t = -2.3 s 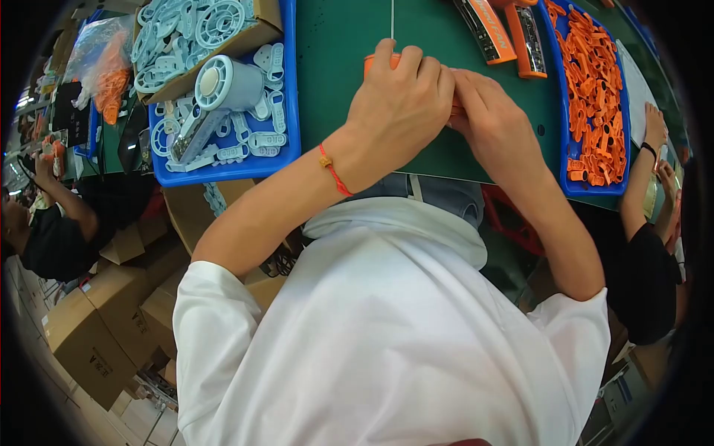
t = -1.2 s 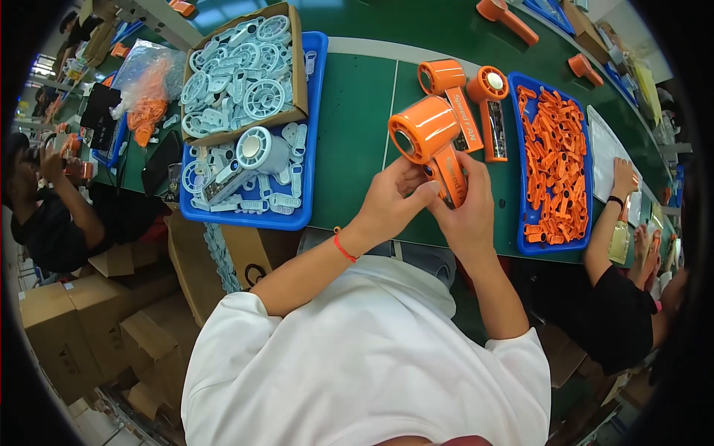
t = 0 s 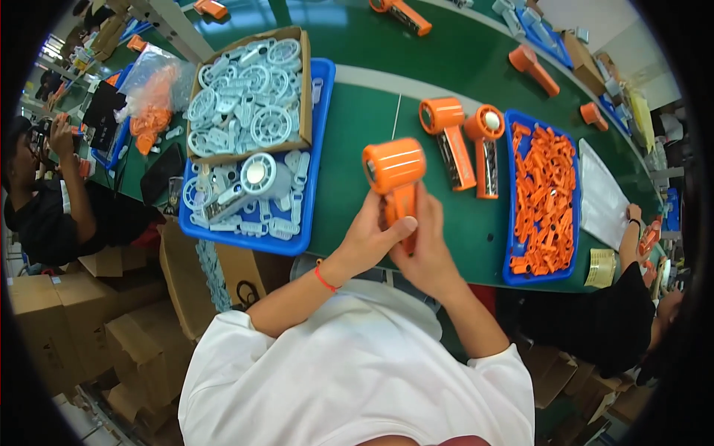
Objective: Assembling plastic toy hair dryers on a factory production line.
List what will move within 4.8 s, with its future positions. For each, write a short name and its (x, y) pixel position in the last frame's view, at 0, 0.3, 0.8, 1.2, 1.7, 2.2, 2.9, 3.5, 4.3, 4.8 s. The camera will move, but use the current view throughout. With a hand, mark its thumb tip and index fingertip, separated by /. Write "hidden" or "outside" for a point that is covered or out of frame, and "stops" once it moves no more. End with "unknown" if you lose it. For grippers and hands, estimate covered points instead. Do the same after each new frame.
orange handheld fan: (398, 187) (370, 130) (353, 118) stops
orange handheld fan: (399, 13) (399, 13) (425, 18) (386, 44) (402, 181) (395, 190) (393, 183) (396, 178) (411, 185) (411, 184)
small orange plastic switch cover: hidden hidden hidden hidden hidden (441, 220) (444, 215) (442, 216) (416, 215) (415, 213)
left hand: (408, 214)/(401, 182) (363, 180)/(359, 178) (391, 182)/(396, 177) (385, 89)/(400, 86) (420, 217)/(401, 185) (411, 223)/(403, 199) (402, 227)/(395, 185) (399, 222)/(390, 177) (414, 238)/(392, 181) (409, 231)/(391, 185)
right hand: (394, 241)/(420, 183) (359, 176)/(386, 133) (435, 33)/(452, 22) (407, 68)/(402, 65) (524, 156)/(524, 148) (441, 225)/(446, 201) (449, 227)/(438, 208) (447, 225)/(447, 207) (417, 210)/(421, 203) (415, 210)/(422, 206)

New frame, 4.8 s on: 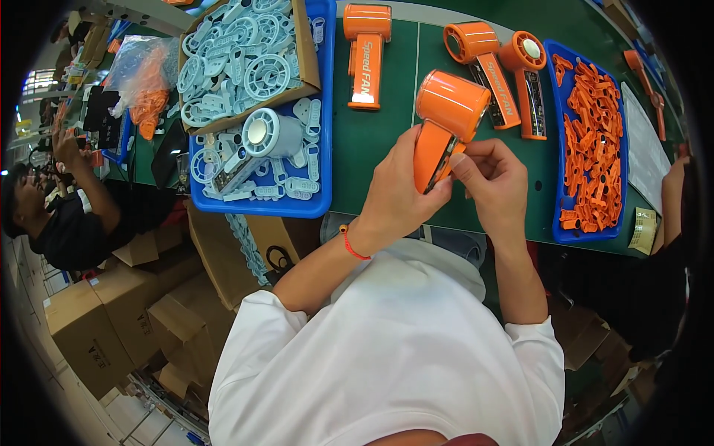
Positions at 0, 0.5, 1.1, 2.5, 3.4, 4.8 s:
orange handheld fan: (445, 127) (455, 133) (522, 179) (440, 162) outside (624, 53)
orange handheld fan: hidden hidden hidden hidden outside (464, 126)
left hand: (446, 183)/(422, 129) (455, 189)/(438, 137) (430, 174)/(400, 121) (440, 171)/(444, 158) outside (466, 194)/(448, 131)
right hand: (452, 158)/(460, 152) (468, 153)/(456, 117) (471, 168)/(492, 141) (463, 186)/(463, 152) outside (484, 177)/(484, 140)

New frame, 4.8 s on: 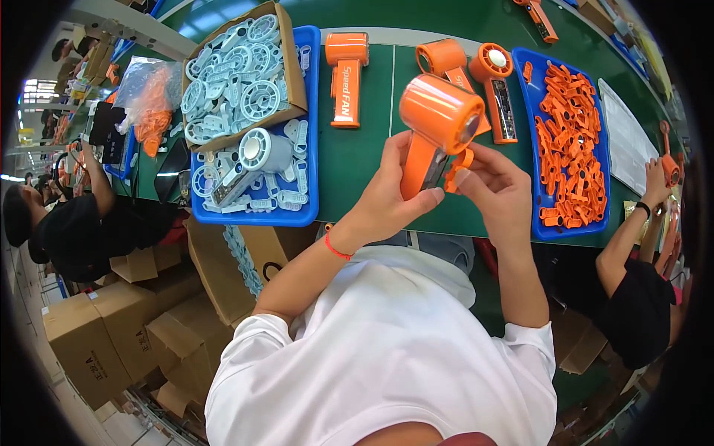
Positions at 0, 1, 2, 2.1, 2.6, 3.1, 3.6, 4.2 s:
orange handheld fan: (435, 134) (436, 135) (458, 144) (457, 142) (478, 170) (431, 160) stops
small orange plastic switch cover: (459, 171) (443, 169) (450, 179) (449, 176) hidden hidden hidden hidden
left hand: (441, 195)/(422, 141) (436, 187)/(411, 133) (450, 196)/(445, 144) (449, 196)/(442, 144) (409, 185)/(410, 178) (426, 194)/(439, 151) (438, 178)/(441, 150) (434, 165)/(437, 154)
right hand: (455, 178)/(455, 145) (442, 164)/(447, 156) (471, 159)/(441, 130) (466, 159)/(436, 130) (437, 169)/(445, 157) (452, 191)/(448, 142) (452, 187)/(454, 148) (454, 184)/(452, 150)

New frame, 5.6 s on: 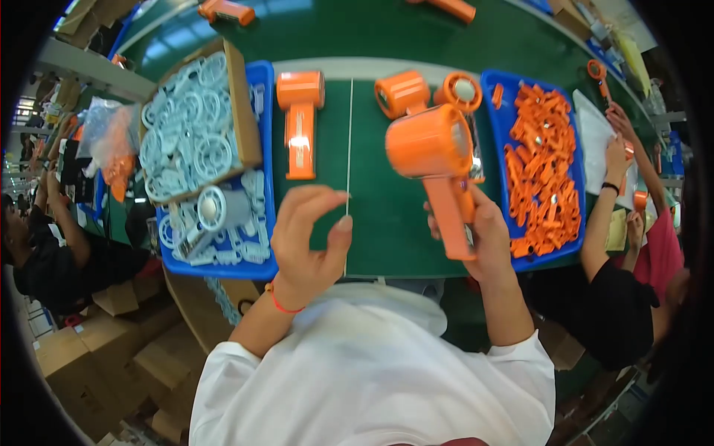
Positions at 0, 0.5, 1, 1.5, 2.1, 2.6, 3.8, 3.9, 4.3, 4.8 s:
orange handheld fan: (440, 173) (514, 90) stops
orange handheld fan: (444, 6) (444, 6) (474, 5) (356, 159) (338, 194) (390, 184) (402, 188) (400, 185) (401, 180) (417, 196)
small orange plastic switch cover: hidden hidden hidden hidden (419, 233) (397, 223) (400, 224) (398, 221) (401, 217) (406, 226)
left hand: (346, 218)/(342, 197) (362, 238)/(368, 233) (404, 232)/(407, 223) (391, 194)/(365, 162) (364, 248)/(343, 183) (404, 253)/(359, 180) (400, 246)/(374, 186) (397, 244)/(369, 181) (398, 239)/(373, 180) (400, 249)/(389, 200)
right hand: (487, 197)/(442, 176) outside (481, 19)/(489, 29) (503, 111)/(494, 96) (423, 237)/(410, 219) (396, 223)/(396, 200) (412, 211)/(404, 194) (407, 211)/(405, 212) (402, 208)/(407, 206) (415, 216)/(397, 191)

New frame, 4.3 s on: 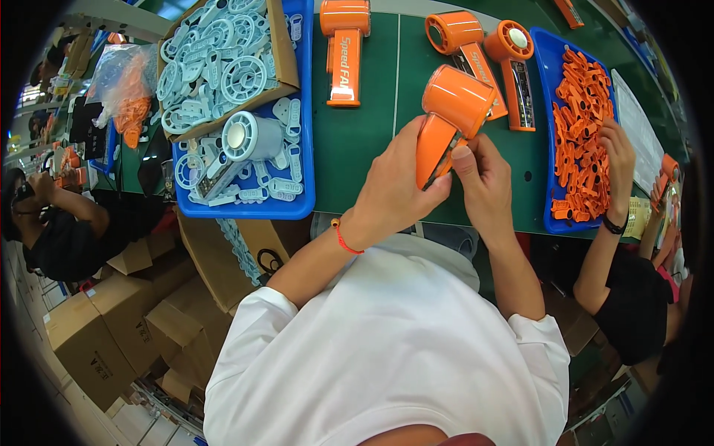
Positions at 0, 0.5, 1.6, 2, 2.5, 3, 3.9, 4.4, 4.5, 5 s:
orange handheld fan: (450, 123) (463, 142) (427, 156) (420, 157) (418, 160) (423, 155) outside outside outside hidden
orange handheld fan: hidden hidden hidden hidden hidden hidden outside outside outside (344, 56)
left hand: (446, 182)/(423, 115) (448, 193)/(436, 141) (429, 182)/(434, 139) (427, 184)/(427, 146) (418, 167)/(421, 151) (425, 173)/(423, 130) outside outside outside (355, 59)/(367, 21)
right hand: (455, 147)/(455, 149) (470, 156)/(444, 134) (453, 186)/(447, 136) (448, 185)/(442, 141) (440, 184)/(441, 147) (444, 183)/(449, 138) (555, 123)/(557, 115) (559, 124)/(559, 112) (557, 111)/(558, 102) (532, 138)/(535, 108)

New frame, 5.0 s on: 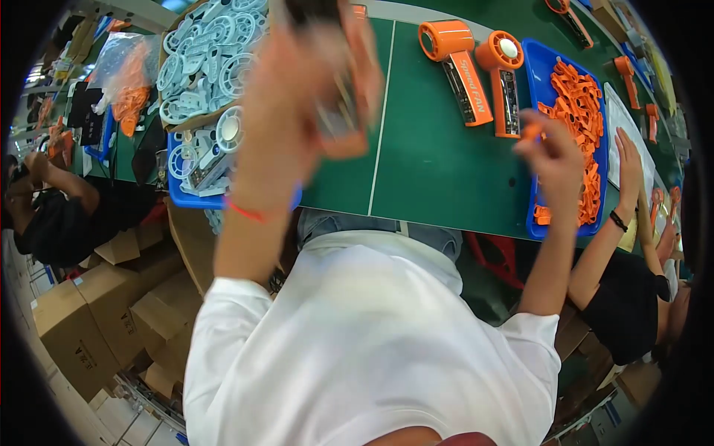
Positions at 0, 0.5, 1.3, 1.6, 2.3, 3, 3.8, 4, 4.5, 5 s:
orange handheld fan: (329, 61) (412, 138) (426, 143) (426, 144) (430, 143) (436, 140) (408, 155) (416, 152) (422, 152) (425, 150)
small orange plastic switch cover: (531, 133) (434, 181) (428, 179) (427, 177) (432, 175) (437, 167) hidden hidden hidden hidden
left hand: (341, 63)/(356, 27) (426, 202)/(401, 135) (431, 207)/(403, 133) (424, 195)/(404, 139) (427, 198)/(414, 147) (432, 196)/(424, 129) (423, 183)/(431, 149) (423, 175)/(428, 142) (423, 158)/(427, 144) (431, 173)/(437, 127)
right hand: (518, 144)/(522, 115) (438, 179)/(437, 162) (434, 168)/(437, 167) (432, 164)/(436, 167) (433, 180)/(425, 146) (408, 174)/(409, 121) (438, 175)/(433, 129) (445, 184)/(443, 143) (443, 179)/(443, 143) (440, 179)/(446, 143)

